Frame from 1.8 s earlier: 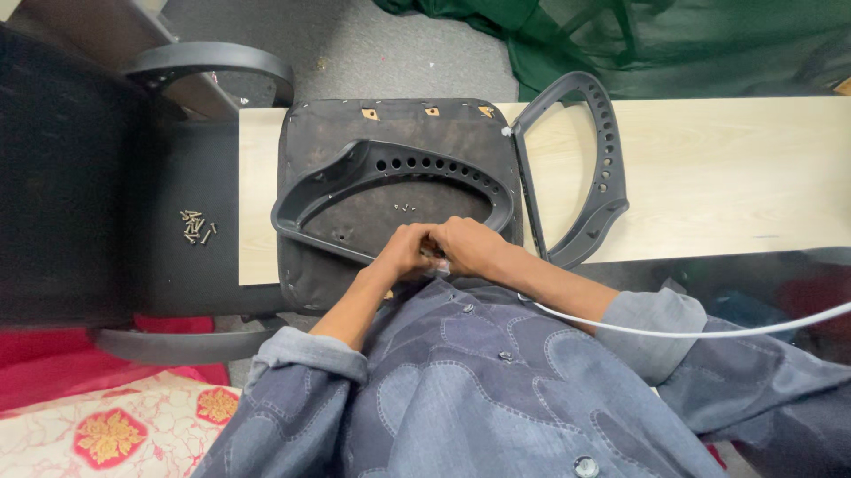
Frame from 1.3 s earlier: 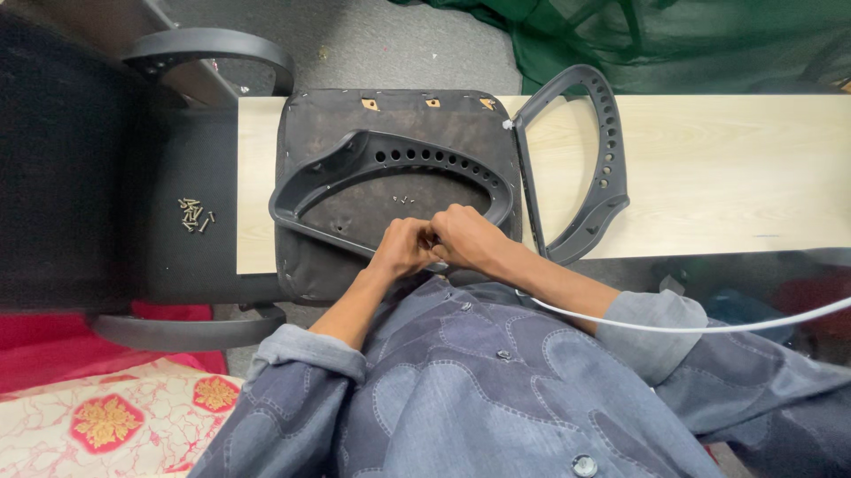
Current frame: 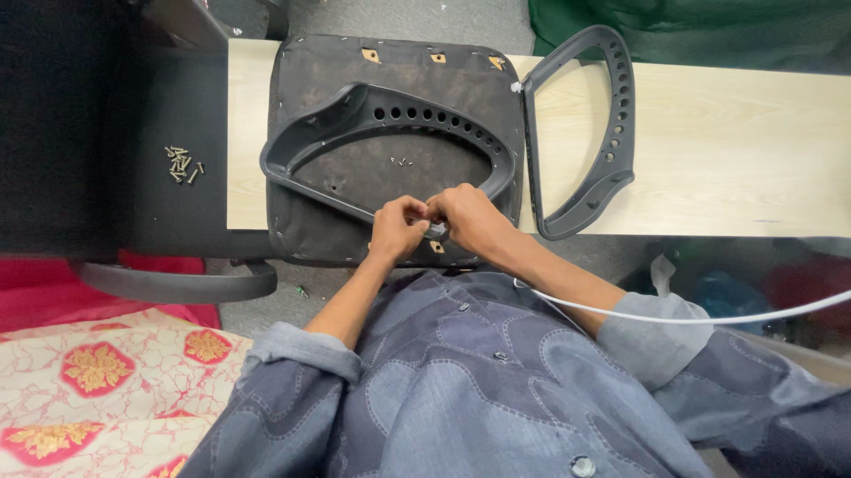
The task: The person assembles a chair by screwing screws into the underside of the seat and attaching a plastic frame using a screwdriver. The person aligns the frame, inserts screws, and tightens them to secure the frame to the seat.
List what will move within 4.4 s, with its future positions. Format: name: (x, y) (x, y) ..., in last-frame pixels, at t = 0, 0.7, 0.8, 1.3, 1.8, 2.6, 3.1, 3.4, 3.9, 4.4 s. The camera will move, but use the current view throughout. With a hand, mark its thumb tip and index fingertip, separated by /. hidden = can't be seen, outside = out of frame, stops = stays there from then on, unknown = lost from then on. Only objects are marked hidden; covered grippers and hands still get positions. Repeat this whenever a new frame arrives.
red and black screwdriver: (437, 227) (453, 224) (455, 224) (483, 209) (474, 208) (462, 225) (464, 213) stops
black plastic armrest frame: (392, 114) (386, 102) (388, 102) (411, 95) (405, 93) (396, 96) (401, 95) stops
left hand: (428, 219)/(425, 207) (448, 223)/(453, 233) (451, 225)/(458, 231) (477, 212)/(492, 213) (463, 211)/(473, 214) (457, 220)/(471, 227) (459, 221)/(470, 222) (457, 203)/(472, 229) (459, 218)/(469, 223) (458, 205)/(468, 233)
right hand: (446, 223)/(427, 214) (442, 225)/(453, 212) (453, 233)/(458, 216) (479, 220)/(466, 196) (464, 208)/(478, 197) (460, 237)/(440, 212) (460, 216)/(467, 211) (466, 228)/(462, 211) (461, 222)/(468, 205) (470, 227)/(459, 208)

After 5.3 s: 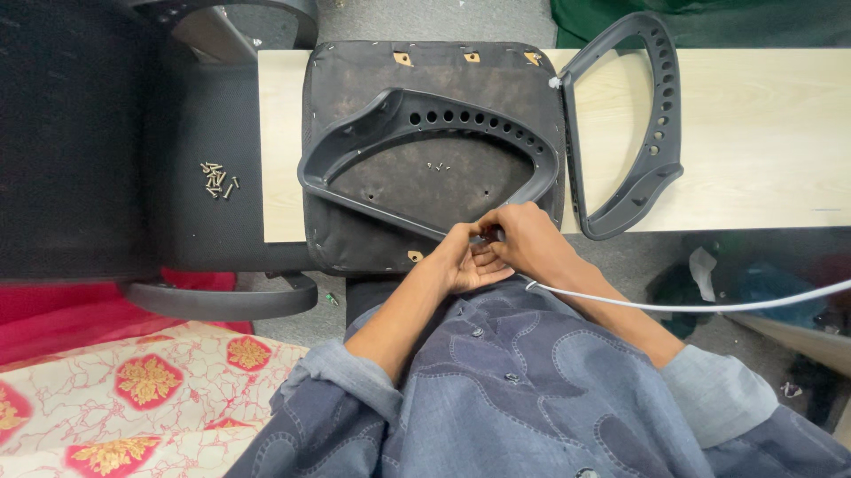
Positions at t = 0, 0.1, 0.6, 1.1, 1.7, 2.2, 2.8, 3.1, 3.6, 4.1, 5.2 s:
left hand: (485, 229)/(497, 243) (487, 230)/(498, 243) (486, 227)/(496, 233) (483, 226)/(496, 238) (486, 226)/(501, 238) (488, 222)/(502, 234) (486, 216)/(492, 225) (488, 215)/(493, 234) stops
right hand: (497, 244)/(481, 224) (494, 250)/(478, 225) (493, 237)/(492, 220) (498, 248)/(485, 214) (501, 241)/(484, 218) (499, 234)/(499, 218) (492, 234)/(496, 215) (497, 241)/(480, 219) (496, 233)/(488, 213) stops

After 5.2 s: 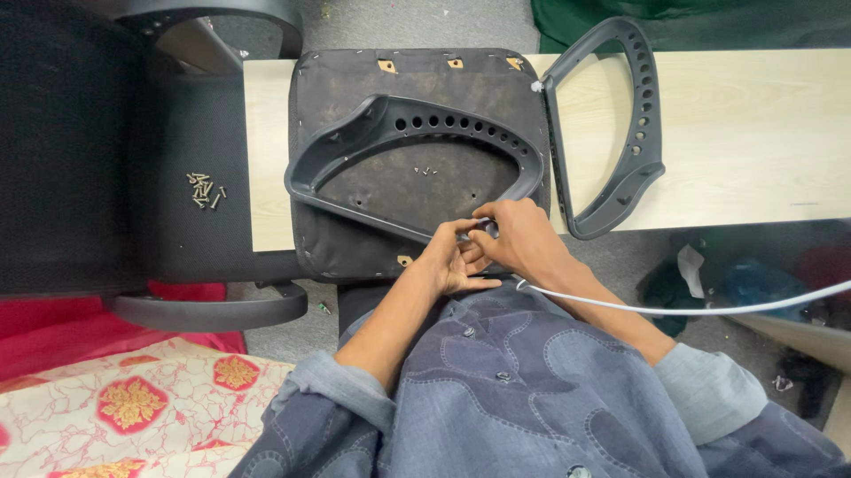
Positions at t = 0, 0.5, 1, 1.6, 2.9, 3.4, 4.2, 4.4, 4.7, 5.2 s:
red and black screwdriver: (484, 227) (482, 231) (482, 227) (482, 228) (487, 237) (483, 238) (479, 230) (475, 227) (478, 215) (482, 205)
black plastic armrest frame: (418, 122) (418, 120) (416, 120) (412, 119) (404, 124) stops
left hand: (473, 222)/(485, 234) (472, 223)/(488, 239) (468, 221)/(489, 239) (468, 224)/(479, 230) (475, 241)/(486, 244) (468, 234)/(472, 245) (474, 245)/(481, 249) (462, 249)/(472, 250) (421, 244)/(414, 226) (429, 270)/(416, 217)
right hand: (475, 233)/(478, 214) (483, 239)/(470, 221) (483, 236)/(474, 214) (481, 234)/(474, 214) (489, 247)/(470, 224) (471, 247)/(482, 229) (478, 238)/(469, 218) (466, 241)/(461, 221) (458, 223)/(465, 205) (473, 214)/(480, 190)

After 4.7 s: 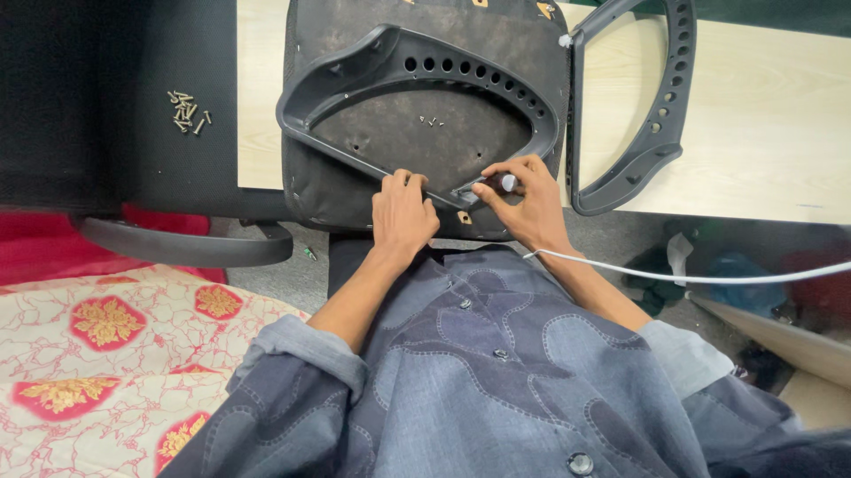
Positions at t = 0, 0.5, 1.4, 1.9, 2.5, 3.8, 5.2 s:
left hand: (428, 203)/(424, 183) (431, 232)/(426, 174) (428, 238)/(427, 176) (434, 245)/(428, 180) stops
right hand: (475, 189)/(485, 170) (492, 181)/(504, 157) (499, 179)/(508, 146) (501, 171)/(507, 150) (487, 191)/(491, 166) (487, 189)/(493, 167) (496, 201)/(487, 175)

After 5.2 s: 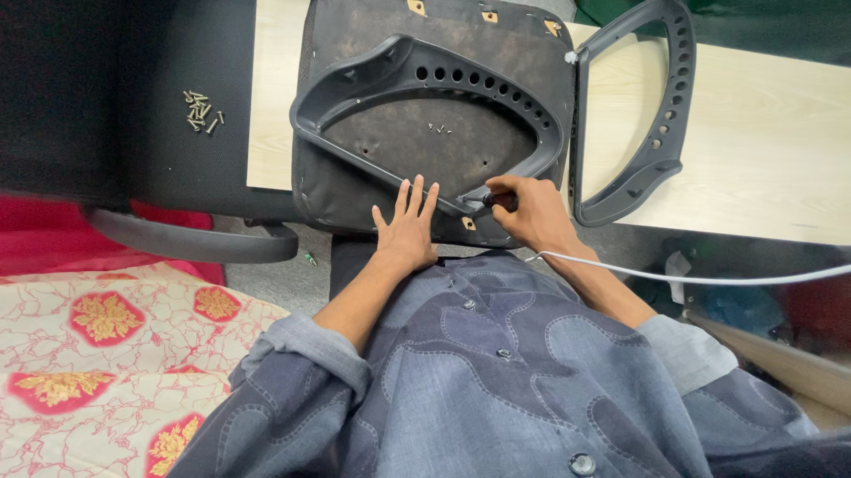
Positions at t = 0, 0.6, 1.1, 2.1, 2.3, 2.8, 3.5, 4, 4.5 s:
red and black screwdriver: (499, 200) (529, 195) (512, 211) (485, 217) (486, 216) (485, 213) (465, 207) (477, 214) (488, 220)
black plastic armrest frame: (437, 74) (431, 73) (422, 82) (421, 85) (421, 85) (421, 85) (421, 90) (426, 106) (428, 97)
left hand: (435, 255)/(435, 182) (460, 223)/(440, 194) (444, 245)/(442, 203) (436, 253)/(445, 212) (438, 252)/(445, 215) (438, 251)/(447, 222) (437, 252)/(446, 224) (443, 253)/(452, 218) (446, 251)/(451, 226)
right hand: (498, 207)/(491, 182) (533, 205)/(540, 191) (527, 210)/(517, 221) (494, 219)/(498, 208) (495, 218)/(498, 207) (492, 214)/(497, 203) (478, 221)/(466, 208) (482, 207)/(488, 194) (482, 214)/(501, 193)

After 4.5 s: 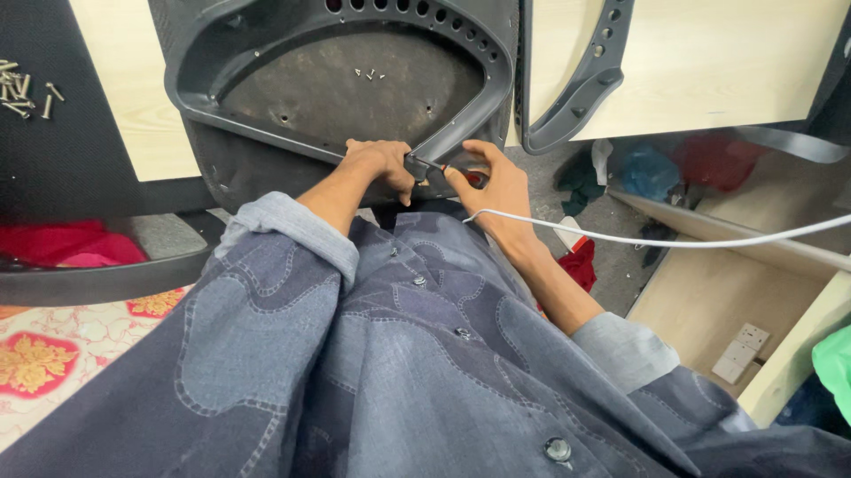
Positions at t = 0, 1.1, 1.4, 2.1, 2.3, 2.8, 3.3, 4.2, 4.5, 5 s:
red and black screwdriver: (455, 173) (458, 169) (460, 165) (464, 165) (456, 167) (458, 164) (458, 161) (459, 160) (449, 163) (470, 163)
black plastic armrest frame: (356, 9) outside outside outside outside outside outside outside outside outside
left hand: (405, 205)/(406, 172) (398, 201)/(407, 164) (397, 201)/(406, 157) (402, 201)/(407, 156) (399, 203)/(407, 158) (393, 201)/(403, 165) (391, 200)/(400, 151) (394, 201)/(400, 157) (392, 200)/(399, 158) (398, 197)/(394, 144)
right hand: (448, 167)/(466, 139) (463, 174)/(472, 143) (451, 167)/(456, 151) (457, 171)/(459, 151) (467, 147)/(467, 165) (453, 172)/(458, 159) (464, 173)/(456, 146) (457, 166)/(464, 148) (460, 162)/(465, 153) (477, 176)/(480, 154)

